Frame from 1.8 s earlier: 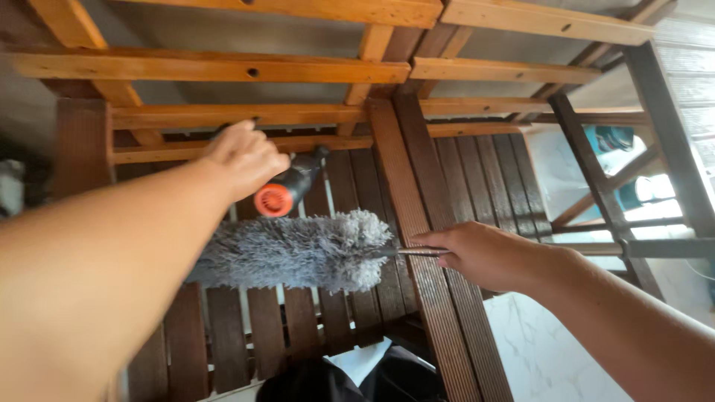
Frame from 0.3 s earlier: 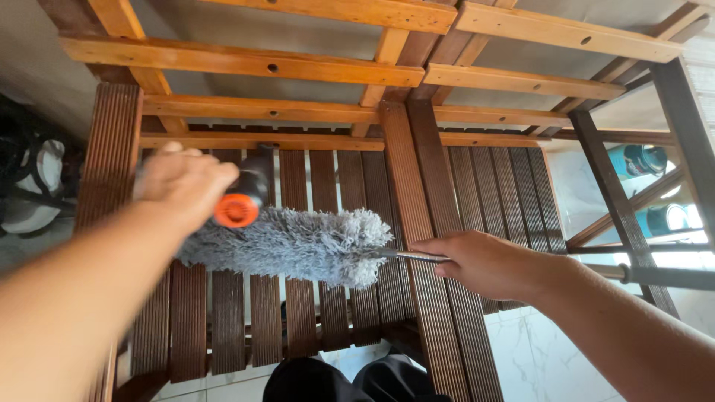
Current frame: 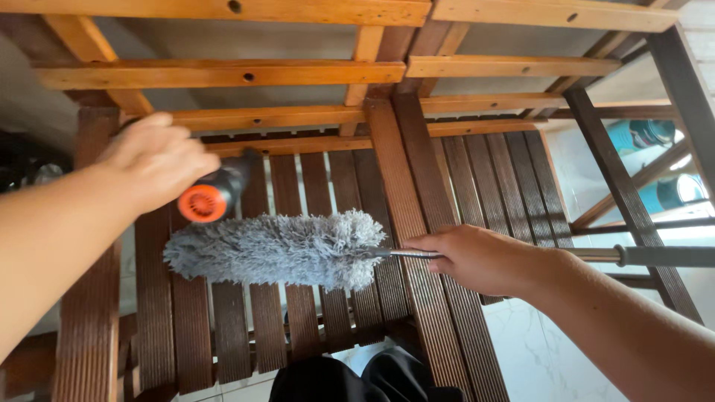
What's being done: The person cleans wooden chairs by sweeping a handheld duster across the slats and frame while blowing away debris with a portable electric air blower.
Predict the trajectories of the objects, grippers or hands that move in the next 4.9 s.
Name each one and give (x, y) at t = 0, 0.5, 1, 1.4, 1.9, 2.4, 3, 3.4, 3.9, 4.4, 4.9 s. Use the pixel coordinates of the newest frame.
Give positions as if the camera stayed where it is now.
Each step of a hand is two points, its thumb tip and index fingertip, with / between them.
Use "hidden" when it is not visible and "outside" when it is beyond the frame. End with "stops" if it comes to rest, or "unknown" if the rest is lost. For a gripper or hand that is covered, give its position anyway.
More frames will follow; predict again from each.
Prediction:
black and orange electric air blower: (216, 190) (295, 172) (259, 168) (299, 166) (243, 165) (296, 170) (170, 235) (139, 191) (133, 228) outside outside
gray fluffy duster with metal handle: (297, 250) (299, 253) (291, 250) (296, 249) (293, 248) (301, 250) (295, 250) (298, 241) (310, 179) (212, 105) (231, 102)
left hand: (194, 170)/(196, 179) (279, 148)/(274, 158) (247, 141)/(245, 153) (289, 143)/(286, 150) (226, 138)/(228, 147) (284, 148)/(282, 154) (222, 231)/(217, 236) (168, 163)/(175, 178) (189, 223)/(183, 236) (73, 347)/(70, 363) (69, 278)/(65, 294)
right hand: (424, 271)/(401, 246) (433, 274)/(402, 248) (421, 267)/(399, 244) (422, 270)/(403, 248) (418, 266)/(397, 240) (420, 269)/(397, 244) (410, 269)/(387, 239) (422, 266)/(396, 235) (431, 202)/(409, 180) outside/(300, 11) (336, 26)/(312, 30)

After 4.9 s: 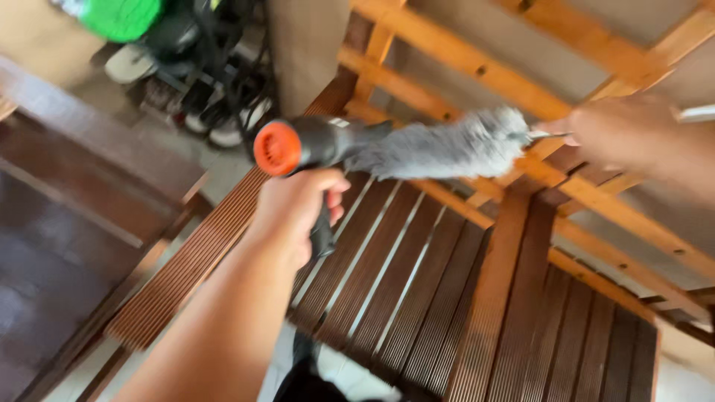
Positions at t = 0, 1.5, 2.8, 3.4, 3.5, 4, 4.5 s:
black and orange electric air blower: (313, 145) (404, 245) (311, 261) (213, 213) (210, 209) (223, 157) (288, 178)
gray fluffy duster with metal handle: (452, 148) (597, 222) (403, 372) (430, 197) (411, 192) (394, 244) (457, 250)
left hand: (346, 179)/(337, 185) (431, 281)/(423, 293) (358, 301)/(348, 311) (272, 268)/(263, 277) (263, 257)/(255, 266) (273, 201)/(266, 200) (326, 215)/(318, 224)
right hand: (578, 148)/(551, 141) (660, 363)/(653, 337) outside (478, 271)/(464, 246) (471, 255)/(458, 228) (499, 288)/(482, 269) (574, 305)/(550, 281)

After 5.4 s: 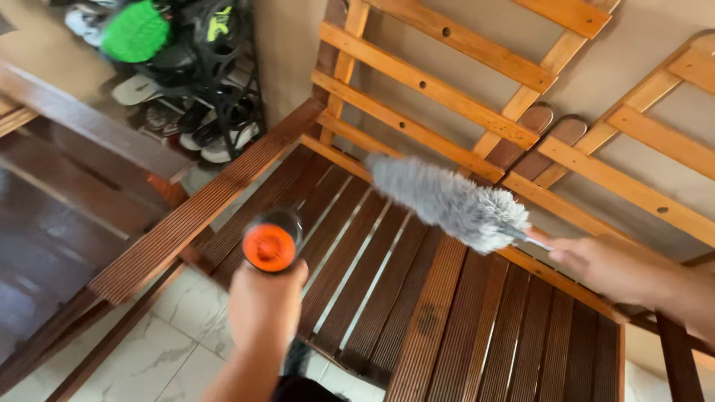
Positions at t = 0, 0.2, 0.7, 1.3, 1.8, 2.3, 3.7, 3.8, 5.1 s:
black and orange electric air blower: (274, 237) (309, 229) (331, 161) (268, 260) (275, 261) (344, 155) (293, 275) (278, 310) (281, 284)
gray fluffy duster with metal handle: (456, 205) (428, 221) (412, 231) (409, 234) (410, 242) (420, 240) (433, 249) (431, 249) (436, 267)
left hand: (303, 267)/(295, 281) (330, 257)/(306, 260) (346, 185)/(323, 179) (297, 280)/(269, 286) (307, 282)/(281, 287) (364, 176)/(346, 174) (323, 290)/(297, 293) (315, 324)/(284, 328) (316, 294)/(298, 303)
right hand: (548, 251)/(528, 235) (510, 278)/(513, 288) (494, 312)/(478, 278) (477, 317)/(463, 278) (490, 340)/(475, 294) (497, 331)/(477, 284) (522, 356)/(517, 317) (509, 341)/(501, 301) (530, 367)/(519, 327)

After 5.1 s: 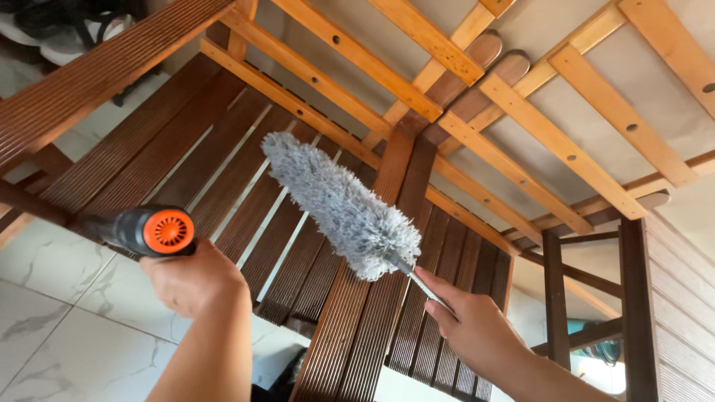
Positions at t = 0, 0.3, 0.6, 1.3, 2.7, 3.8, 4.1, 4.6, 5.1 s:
black and orange electric air blower: (149, 230) (196, 164) (160, 206) (193, 145) (226, 110) (147, 205) (118, 244) (155, 169) (118, 245)
gray fluffy duster with metal handle: (344, 210) (336, 212) (333, 210) (323, 183) (320, 172) (345, 161) (331, 138) (318, 108) (291, 78)
left hand: (201, 241)/(176, 251) (226, 187)/(204, 189) (196, 219)/(164, 225) (220, 164)/(195, 159) (249, 134)/(232, 125) (174, 233)/(149, 236) (156, 269)/(126, 271) (176, 198)/(156, 199) (155, 265)/(124, 278)
right hand: (425, 306)/(420, 269) (415, 307)/(409, 269) (412, 303)/(405, 269) (402, 275)/(394, 236) (395, 266)/(389, 241) (417, 260)/(414, 229) (413, 244)/(410, 208) (405, 221)/(402, 189) (379, 196)/(375, 169)

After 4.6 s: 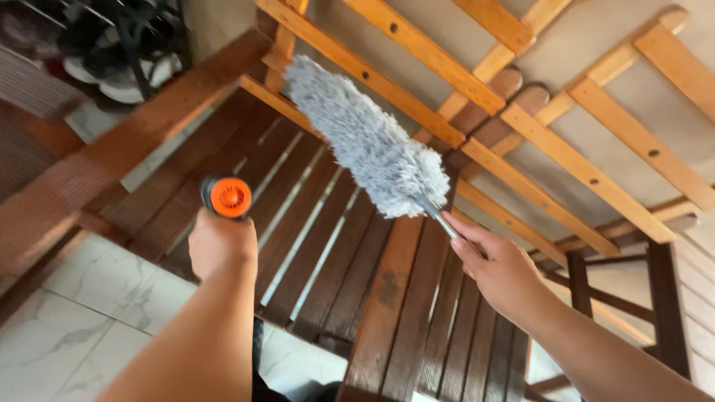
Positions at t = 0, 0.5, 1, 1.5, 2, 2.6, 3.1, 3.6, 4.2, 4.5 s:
black and orange electric air blower: (226, 195) (190, 262) (208, 241) (201, 205) (176, 269) (191, 279) (255, 193) (292, 120) (281, 119) (282, 145)
gray fluffy duster with metal handle: (371, 143) (348, 119) (356, 126) (378, 187) (379, 205) (378, 213) (376, 214) (374, 204) (383, 202) (385, 201)
left hand: (242, 221)/(223, 222) (220, 281)/(193, 293) (237, 258)/(216, 270) (226, 231)/(212, 229) (209, 289)/(193, 293) (228, 292)/(211, 301) (275, 212)/(260, 216) (303, 147)/(292, 143) (303, 141)/(293, 141) (310, 158)/(299, 162)
right hand: (451, 241)/(444, 213) (426, 219)/(419, 195) (437, 224)/(428, 199) (451, 268)/(445, 243) (453, 283)/(446, 257) (456, 288)/(445, 264) (454, 297)/(448, 272) (448, 291)/(443, 264) (461, 290)/(451, 267) (460, 287)/(451, 265)

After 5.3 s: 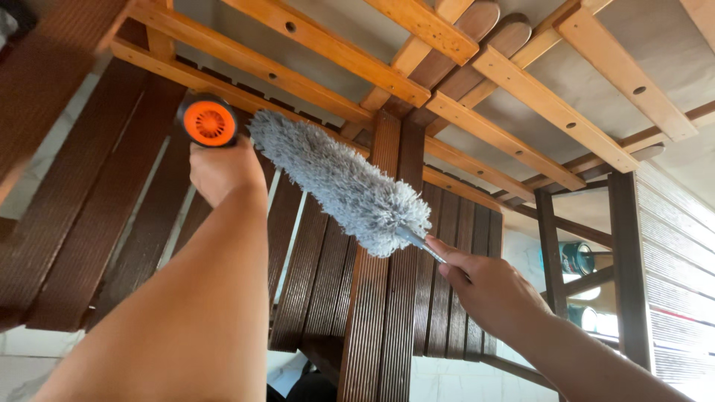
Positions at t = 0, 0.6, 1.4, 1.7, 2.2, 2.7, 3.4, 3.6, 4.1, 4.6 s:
black and orange electric air blower: (209, 121) (224, 119) (212, 114) (233, 175) (226, 150) (187, 265) (185, 326) (203, 280) (236, 173) (220, 159)
gray fluffy duster with metal handle: (346, 185) (346, 187) (336, 184) (350, 195) (352, 191) (348, 195) (346, 212) (347, 213) (345, 213) (345, 205)
left hand: (237, 139)/(221, 145) (251, 136)/(234, 142) (245, 129)/(227, 137) (260, 179)/(241, 190) (252, 157)/(234, 168) (229, 266)/(205, 287) (233, 323)/(205, 342) (242, 281)/(223, 303) (267, 181)/(251, 199) (251, 164)/(240, 179)
right hand: (442, 269)/(432, 252) (443, 270)/(429, 243) (438, 268)/(423, 240) (438, 269)/(428, 239) (443, 265)/(425, 232) (437, 259)/(420, 230) (439, 271)/(420, 239) (442, 280)/(424, 247) (438, 288)/(422, 254) (434, 280)/(418, 250)

